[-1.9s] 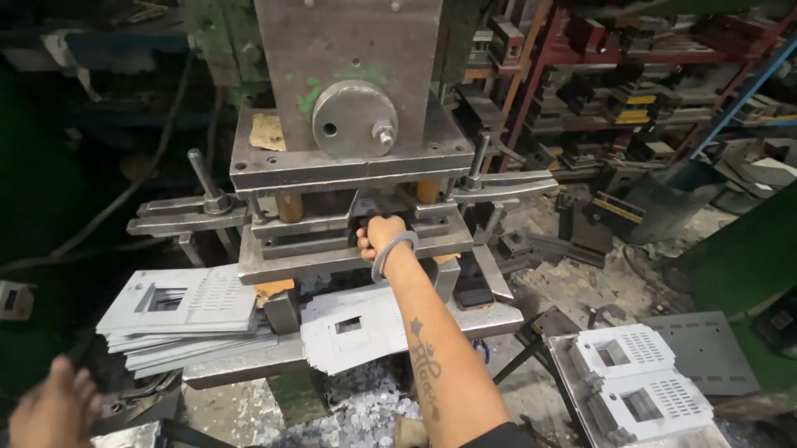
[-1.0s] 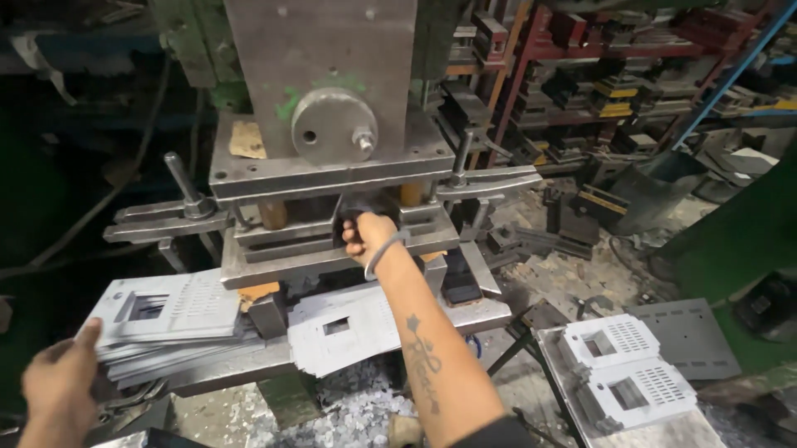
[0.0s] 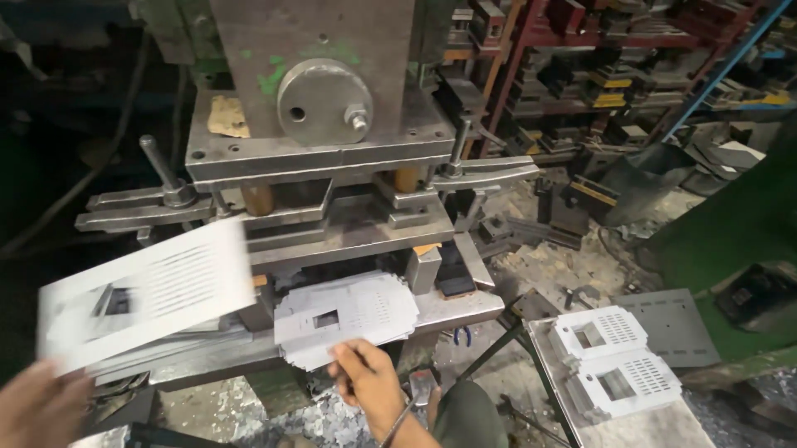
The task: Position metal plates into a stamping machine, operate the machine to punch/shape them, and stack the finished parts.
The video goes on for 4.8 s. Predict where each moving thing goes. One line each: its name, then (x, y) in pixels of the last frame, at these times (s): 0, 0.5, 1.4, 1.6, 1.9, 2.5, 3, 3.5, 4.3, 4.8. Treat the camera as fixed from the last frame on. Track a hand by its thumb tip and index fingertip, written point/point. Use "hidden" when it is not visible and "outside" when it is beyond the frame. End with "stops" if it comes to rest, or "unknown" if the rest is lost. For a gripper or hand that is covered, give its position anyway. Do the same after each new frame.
slotted metal plate: (147, 294) (351, 216) (355, 202) (353, 200) (356, 205) (328, 260) (335, 325) stops
slotted metal plate: hidden (144, 302) (144, 302) (144, 302) (144, 302) (149, 305) (159, 365) (339, 256) (359, 199) (361, 201)
left hand: (87, 349)/(111, 351) (258, 252)/(276, 252) (149, 353)/(128, 311) (140, 357)/(130, 311) (140, 357)/(131, 312) (113, 348)/(130, 314) outside/(122, 406) (216, 331)/(190, 279) (178, 391)/(129, 305) (184, 385)/(131, 302)
right hand: (341, 349)/(332, 355) (347, 226)/(337, 235) (348, 220)/(343, 220) (347, 219)/(342, 220) (350, 222)/(344, 220) (356, 282)/(348, 296) (302, 414)/(296, 401) (365, 260)/(358, 269) (359, 218)/(352, 216) (361, 221)/(355, 218)

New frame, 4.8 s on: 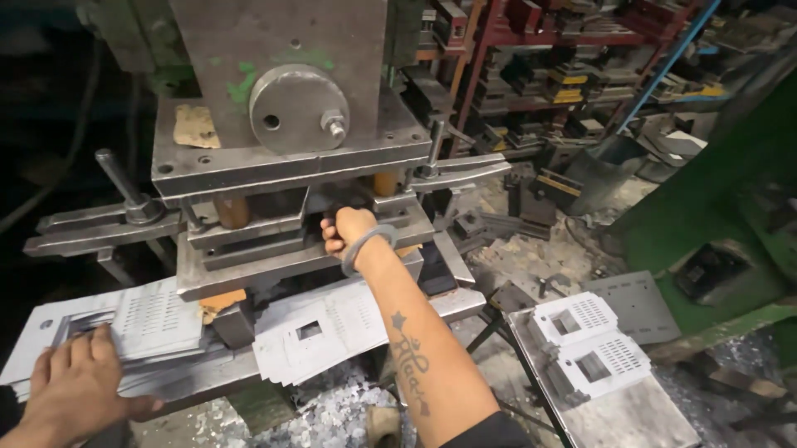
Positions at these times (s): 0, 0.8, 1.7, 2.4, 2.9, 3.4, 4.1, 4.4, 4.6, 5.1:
slotted metal plate: (339, 202) (337, 201) (337, 206) (310, 251) (304, 327) stops
slotted metal plate: (110, 326) (110, 326) (110, 326) (110, 326) (103, 325) (214, 398) (328, 204) stops
left hand: (164, 407)/(97, 325) (167, 401)/(99, 334) (164, 401)/(96, 336) (93, 370)/(100, 324) (49, 397)/(62, 347) outside/(196, 404) (149, 405)/(93, 325) (154, 405)/(87, 326) (157, 405)/(88, 328) (163, 401)/(90, 327)
right hand: (339, 223)/(333, 220) (334, 209)/(331, 221) (334, 223)/(326, 225) (346, 260)/(344, 276) (342, 368)/(337, 389) (238, 424)/(233, 394) (312, 236)/(304, 243) (316, 216)/(309, 225) (333, 217)/(327, 219) (327, 222)/(318, 223)

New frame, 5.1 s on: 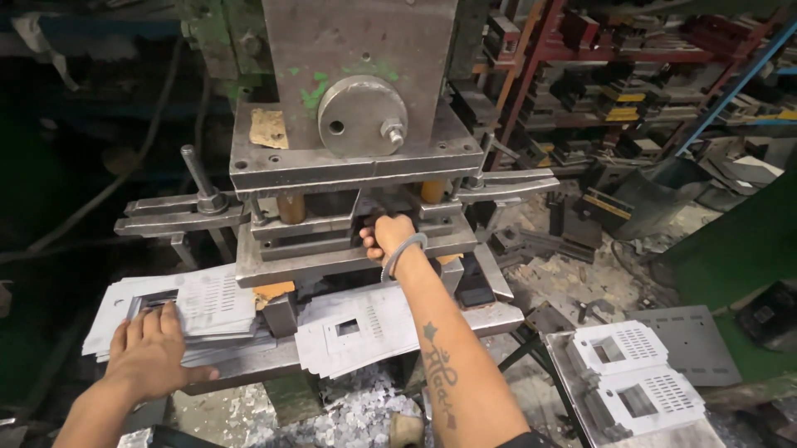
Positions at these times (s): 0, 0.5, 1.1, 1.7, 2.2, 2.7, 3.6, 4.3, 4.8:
slotted metal plate: (377, 205) (379, 211) (356, 260) (366, 326) stops
slotted metal plate: (174, 306) (174, 306) (174, 306) (183, 293) (172, 315) (83, 342) (377, 203) (383, 208) (386, 213)
left hand: (218, 378)/(163, 303) (211, 368)/(164, 304) (171, 352)/(159, 308) (140, 344)/(135, 323) (115, 359)/(100, 374) outside/(13, 387) (283, 348)/(307, 340) unknown
right hand: (379, 225)/(370, 225) (380, 225)/(371, 224) (387, 275)/(380, 284) (390, 367)/(383, 386) (380, 392)/(374, 409) (372, 393)/(367, 411) (369, 220)/(361, 225) (379, 227)/(374, 220) (380, 230)/(374, 223)

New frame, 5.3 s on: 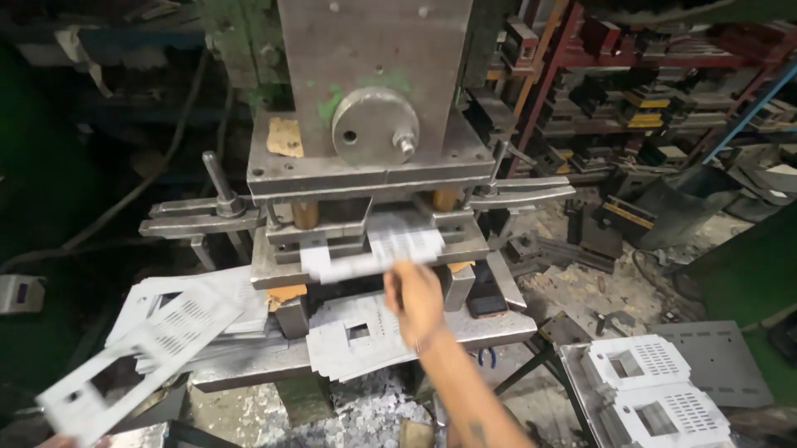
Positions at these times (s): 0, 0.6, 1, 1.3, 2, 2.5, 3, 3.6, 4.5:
slotted metal plate: (371, 249) (373, 334) (373, 334) (373, 334) (373, 334) (373, 334) (373, 334) hidden hidden
slotted metal plate: (143, 361) (324, 296) (391, 213) (392, 214) (399, 217) (397, 223) (379, 278) (372, 336) (372, 336)
slotted metal plate: (168, 302) (168, 302) (168, 302) (168, 302) (201, 312) (174, 341) (103, 386) (373, 258) (402, 213)
left hand: (62, 409)/(83, 408) (220, 338)/(234, 330) (295, 321)/(320, 319) (263, 399)/(283, 396) (126, 327)/(120, 355) (122, 387)/(126, 393) (55, 425)/(68, 413) (295, 273)/(315, 274) unknown
right hand: (396, 264)/(393, 277) (378, 350)/(369, 357) (382, 225)/(375, 230) (391, 233)/(382, 240) (394, 233)/(391, 231) (393, 234)/(385, 228) (406, 303)/(403, 316) (386, 284)/(371, 283) (401, 232)/(396, 227)

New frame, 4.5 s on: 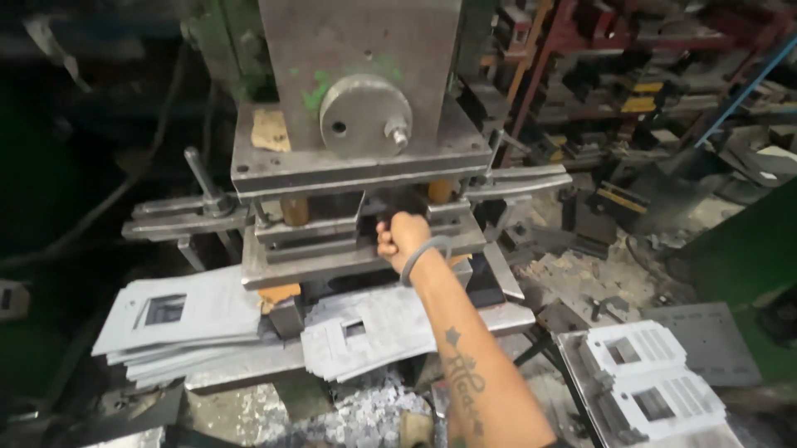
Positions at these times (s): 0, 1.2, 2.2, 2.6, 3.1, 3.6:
slotted metal plate: (389, 205) (389, 216) (373, 327) stops
slotted metal plate: (181, 310) (154, 339) (300, 268) (379, 229) (386, 207) (388, 207)
right hand: (391, 226)/(385, 221) (383, 230)/(375, 230) (395, 351)/(381, 370) (385, 238)/(372, 245) (389, 222)/(380, 221) (383, 227)/(376, 224)

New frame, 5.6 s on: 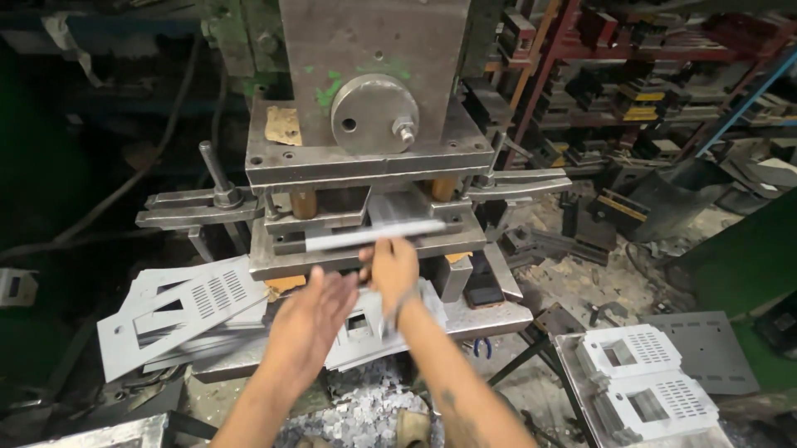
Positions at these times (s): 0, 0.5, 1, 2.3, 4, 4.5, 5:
slotted metal plate: (380, 229) (395, 203) (392, 202) (366, 314) stops
slotted metal plate: (183, 315) (183, 315) (183, 315) (184, 316) (388, 200) (384, 198) (379, 201)
right hand: (380, 239)/(370, 245) (393, 216)/(389, 219) (389, 219)/(387, 215) (405, 349)/(394, 369) (384, 220)/(380, 216) (378, 217)/(372, 216) (376, 220)/(370, 221)

